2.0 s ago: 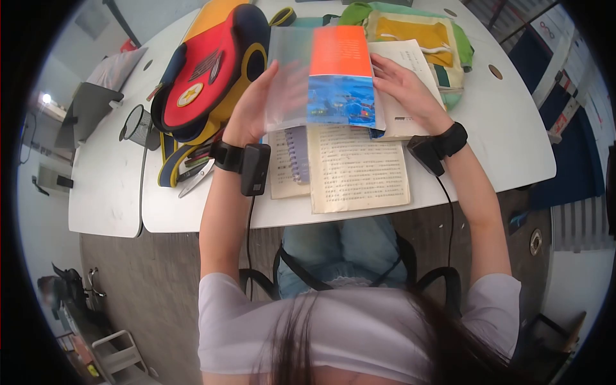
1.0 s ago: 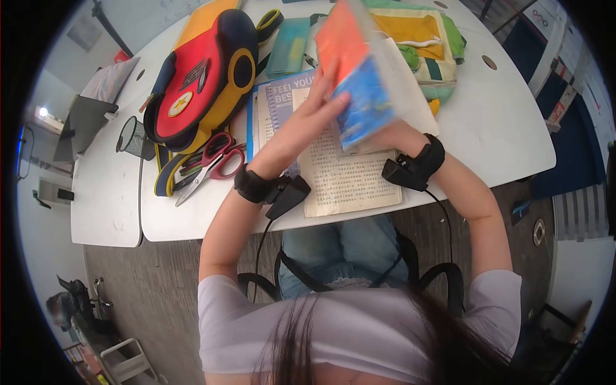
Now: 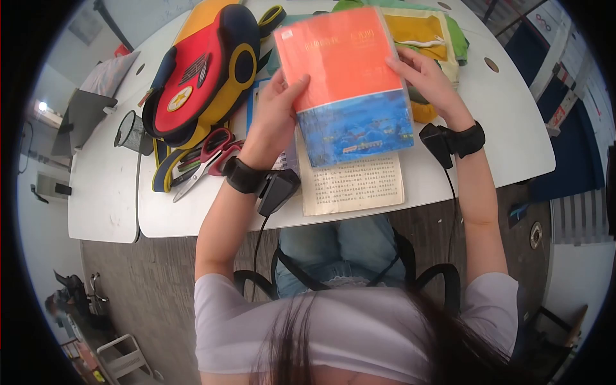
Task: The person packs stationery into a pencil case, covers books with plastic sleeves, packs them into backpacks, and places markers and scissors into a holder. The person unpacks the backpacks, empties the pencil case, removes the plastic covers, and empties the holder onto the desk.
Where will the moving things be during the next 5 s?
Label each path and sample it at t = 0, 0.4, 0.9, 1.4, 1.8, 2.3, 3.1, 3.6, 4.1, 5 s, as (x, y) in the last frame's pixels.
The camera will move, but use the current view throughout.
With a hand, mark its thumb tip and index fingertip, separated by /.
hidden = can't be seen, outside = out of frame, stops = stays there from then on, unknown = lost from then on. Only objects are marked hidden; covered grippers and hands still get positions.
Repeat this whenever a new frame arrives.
orange and blue book: (346, 89) (358, 83) (368, 100) (367, 83) (366, 80) (371, 82) (333, 71) (328, 75) (302, 78) (315, 81)
clear plastic book cover: (346, 89) (358, 83) (364, 99) (380, 100) (372, 83) (374, 85) (387, 68) (384, 81) (391, 91) (389, 112)
left hand: (305, 75)/(311, 63) (299, 69)/(313, 52) (338, 85)/(346, 74) (371, 180)/(355, 59) (372, 162)/(351, 58) (371, 164)/(358, 64) (262, 79)/(215, 62) (353, 131)/(353, 63) (293, 85)/(305, 46) (300, 108)/(325, 100)
right hand: (390, 59)/(383, 52) (400, 62)/(380, 63) (400, 54)/(366, 62) (392, 57)/(357, 64) (395, 53)/(365, 74) (396, 48)/(375, 78) (408, 47)/(388, 47) (389, 65)/(391, 78) (433, 92)/(448, 99) (387, 98)/(401, 99)

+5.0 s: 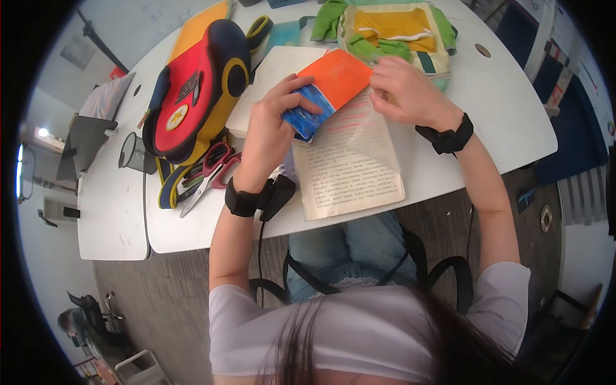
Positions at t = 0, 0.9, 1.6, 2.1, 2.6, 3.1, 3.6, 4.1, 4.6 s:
orange and blue book: (303, 89) (314, 96) (311, 96) (313, 93) (314, 93) (331, 97) (292, 95) (285, 91) (360, 70)
clear plastic book cover: (380, 111) (395, 98) (390, 91) (390, 90) (381, 96) (380, 99) (319, 78) (285, 91) (365, 70)
left hand: (291, 116)/(315, 106) (349, 161)/(358, 133) (349, 158)/(360, 123) (328, 113)/(314, 82) (320, 101)/(315, 80) (334, 117)/(338, 88) (254, 97)/(248, 83) (225, 80)/(238, 92) (298, 106)/(321, 81)
right hand: (377, 96)/(391, 96) (375, 153)/(373, 149) (368, 135)/(363, 133) (426, 69)/(411, 61) (381, 74)/(364, 73) (389, 76)/(376, 75) (393, 41)/(341, 35) (341, 96)/(323, 93) (397, 27)/(358, 44)

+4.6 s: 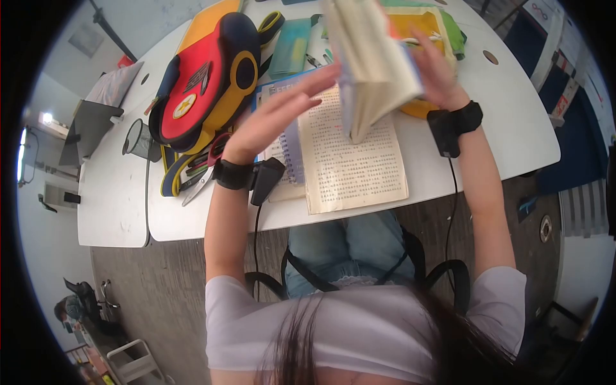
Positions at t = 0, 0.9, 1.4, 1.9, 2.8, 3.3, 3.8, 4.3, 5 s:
orange and blue book: (371, 67) (374, 83) (343, 111) (338, 113) (331, 71) (333, 120) (333, 120) (333, 121) (347, 123)
clear plastic book cover: (375, 67) (374, 83) (343, 111) (338, 113) (331, 71) (333, 120) (333, 120) (333, 121) (347, 123)
yellowed coverless book: (352, 149) (350, 153) (322, 180) (325, 182) (327, 11) hidden hidden hidden hidden
teal translucent pencil case: (291, 47) (291, 47) (291, 47) (291, 47) (291, 47) (291, 47) (297, 37) (295, 36) (329, 99)
left hand: (309, 97)/(332, 76) (305, 108)/(289, 68) (260, 91)/(250, 76) (298, 93)/(286, 92) (313, 95)/(292, 58) (281, 92)/(270, 73) (302, 59)/(280, 33) (294, 47)/(275, 30) (338, 144)/(325, 103)
right hand: (409, 28)/(370, 43) (399, 59)/(390, 60) (380, 75)/(384, 83) (361, 98)/(355, 97) (358, 90)/(357, 59) (359, 100)/(361, 119) (358, 99)/(361, 117) (357, 101)/(360, 119) (354, 97)/(352, 102)

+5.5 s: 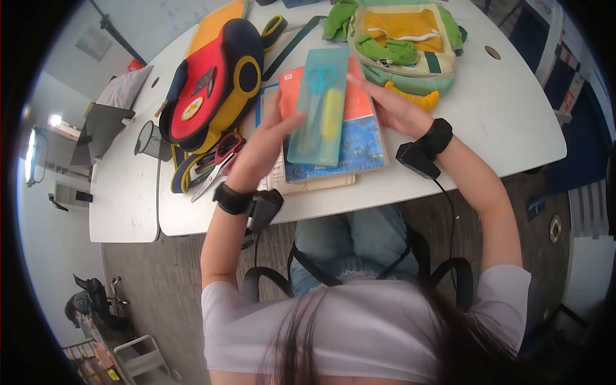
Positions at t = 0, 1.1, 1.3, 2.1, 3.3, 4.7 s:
orange and blue book: (345, 120) (378, 59) (424, 62) hidden (446, 100) (429, 67)
clear plastic book cover: (345, 120) (378, 59) (424, 62) hidden (446, 100) hidden
purple spiral notebook: hidden (317, 80) (373, 65) hidden hidden hidden
teal translucent pencil case: (319, 108) (388, 58) (447, 64) hidden (462, 98) (430, 53)
green and yellow backpack: (401, 45) (401, 45) (401, 45) (401, 39) (420, 43) (423, 41)
left hand: (299, 113)/(284, 92) (324, 21)/(346, 22) (370, 47)/(376, 31) (403, 80)/(402, 71) (435, 29)/(432, 22) (361, 18)/(369, 11)
right hand: (351, 78)/(340, 85) (418, 39)/(407, 24) (479, 54)/(464, 39) unknown

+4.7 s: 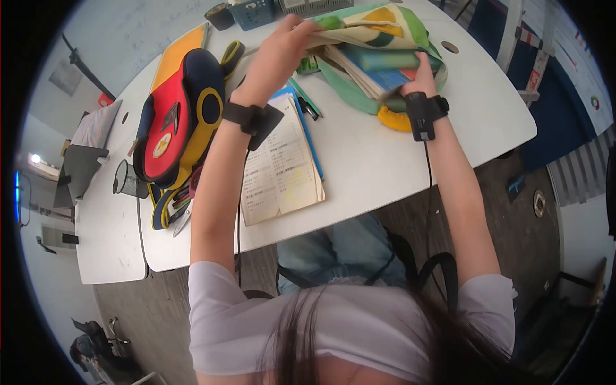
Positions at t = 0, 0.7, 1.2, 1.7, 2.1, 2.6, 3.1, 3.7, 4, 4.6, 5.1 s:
green and yellow backpack: (375, 50) (356, 52) (330, 73) stops
worn booklet and blue folder stack: (279, 162) (279, 162) (279, 162) (273, 158) (274, 162) (287, 163) (281, 154) (282, 160) (280, 161) (261, 135) (248, 117)
bunch of green and black pens: (306, 99) (306, 99) (306, 99) (286, 86) (275, 82) (279, 68) (278, 77) (274, 99) (270, 94) (325, 85) (320, 90)
left hand: (310, 38)/(318, 30) (339, 61)/(344, 53) (255, 120)/(250, 99) (235, 149)/(221, 134) (237, 150)/(224, 129) (249, 147)/(227, 122) (242, 136)/(240, 127) (239, 134)/(237, 126) (244, 142)/(240, 125) (227, 131)/(221, 116) (224, 136)/(207, 118)
right hand: (405, 56)/(401, 52) (363, 54)/(362, 34) (336, 117)/(332, 113) (289, 94)/(302, 84) (274, 95)/(287, 87) (283, 84)/(288, 82) (281, 16)/(295, 15) (256, 90)/(266, 102) (265, 109)/(277, 117) (311, 93)/(319, 94) (299, 121)/(310, 103)

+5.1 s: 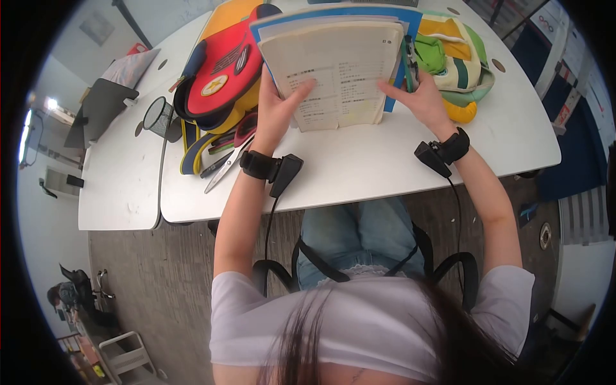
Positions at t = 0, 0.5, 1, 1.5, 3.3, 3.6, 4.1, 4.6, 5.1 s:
worn booklet and blue folder stack: (335, 69) (343, 73) (366, 78) (394, 49) (327, 40) (313, 53) hidden hidden hidden
bunch of green and black pens: (410, 65) (410, 58) (428, 55) (456, 60) hidden (346, 28) hidden hidden hidden
red and navy car backpack: (221, 72) (221, 72) (221, 72) (244, 49) (311, 48) (305, 44) (307, 47) stops
left hand: (309, 79)/(290, 60) (321, 87)/(307, 71) (305, 87)/(298, 77) (214, 67)/(209, 54) (318, 13)/outside (311, 2)/outside (316, 17)/(325, 3) (318, 33)/(324, 15) (249, 73)/(239, 68)
right hand: (381, 88)/(390, 76) (380, 85)/(388, 78) (404, 76)/(387, 73) (438, 60)/(419, 55) (310, 52)/(305, 51) (311, 49)/(307, 51) (310, 58)/(305, 59) (313, 31)/(303, 29) (300, 81)/(300, 82)

